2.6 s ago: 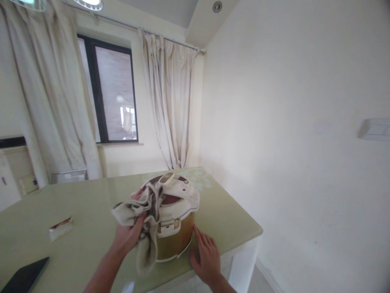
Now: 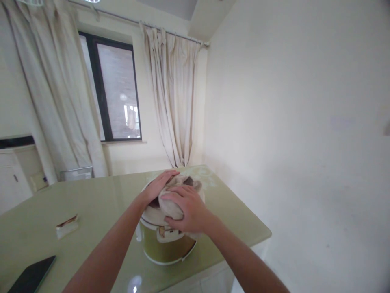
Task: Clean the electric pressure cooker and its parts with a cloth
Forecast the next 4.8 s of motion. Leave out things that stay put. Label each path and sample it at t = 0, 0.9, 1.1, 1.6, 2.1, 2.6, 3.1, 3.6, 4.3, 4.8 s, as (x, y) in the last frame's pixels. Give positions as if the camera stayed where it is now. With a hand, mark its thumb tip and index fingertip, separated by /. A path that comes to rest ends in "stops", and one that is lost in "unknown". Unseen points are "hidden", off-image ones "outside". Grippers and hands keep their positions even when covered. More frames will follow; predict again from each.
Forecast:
beige patterned cloth: (179, 199) (159, 252) (147, 242) (193, 240) (180, 202) (201, 207) (188, 193) (205, 187) (202, 189) (188, 208)
left hand: (173, 174)/(179, 174) (175, 177)/(178, 174) (174, 177)/(177, 174) (174, 177)/(177, 175) (169, 172)/(177, 173) (170, 173)/(176, 174) (174, 179)/(177, 174) (174, 178)/(176, 175) (173, 178)/(175, 175) (175, 183)/(176, 173)
right hand: (163, 225)/(161, 200) (144, 278)/(135, 273) (130, 268)/(124, 259) (194, 243)/(199, 230) (167, 215)/(159, 199) (205, 212)/(200, 199) (180, 183)/(179, 176) (196, 184)/(196, 179) (197, 179)/(199, 176) (187, 209)/(190, 191)

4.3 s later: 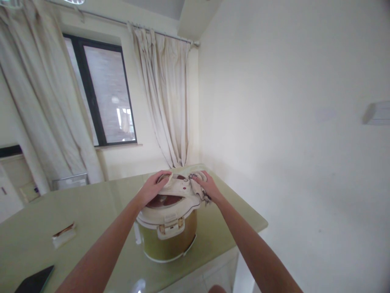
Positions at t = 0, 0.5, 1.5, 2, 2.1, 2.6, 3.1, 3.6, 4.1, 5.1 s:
beige patterned cloth: (199, 186) (186, 205) (195, 194) (199, 190) (195, 194) (181, 191) (178, 185) (179, 177) (198, 184) (192, 179)
right hand: (194, 177)/(195, 174) (186, 207)/(187, 189) unknown

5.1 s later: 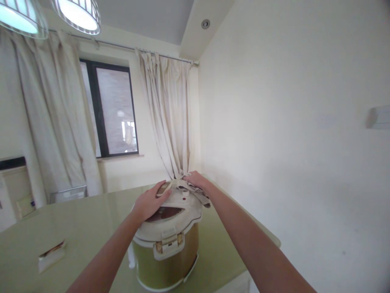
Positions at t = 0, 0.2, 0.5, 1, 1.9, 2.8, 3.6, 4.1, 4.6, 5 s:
beige patterned cloth: (193, 190) (205, 200) (192, 211) (192, 187) (181, 231) (199, 241) (189, 260) (142, 276) (170, 257) (193, 241)
right hand: (186, 179)/(186, 182) (200, 189)/(198, 189) (187, 210)/(187, 195) (183, 177)/(182, 179) (183, 236)/(179, 208) (204, 223)/(204, 217) (191, 254)/(203, 237) (112, 291)/(110, 283) unknown

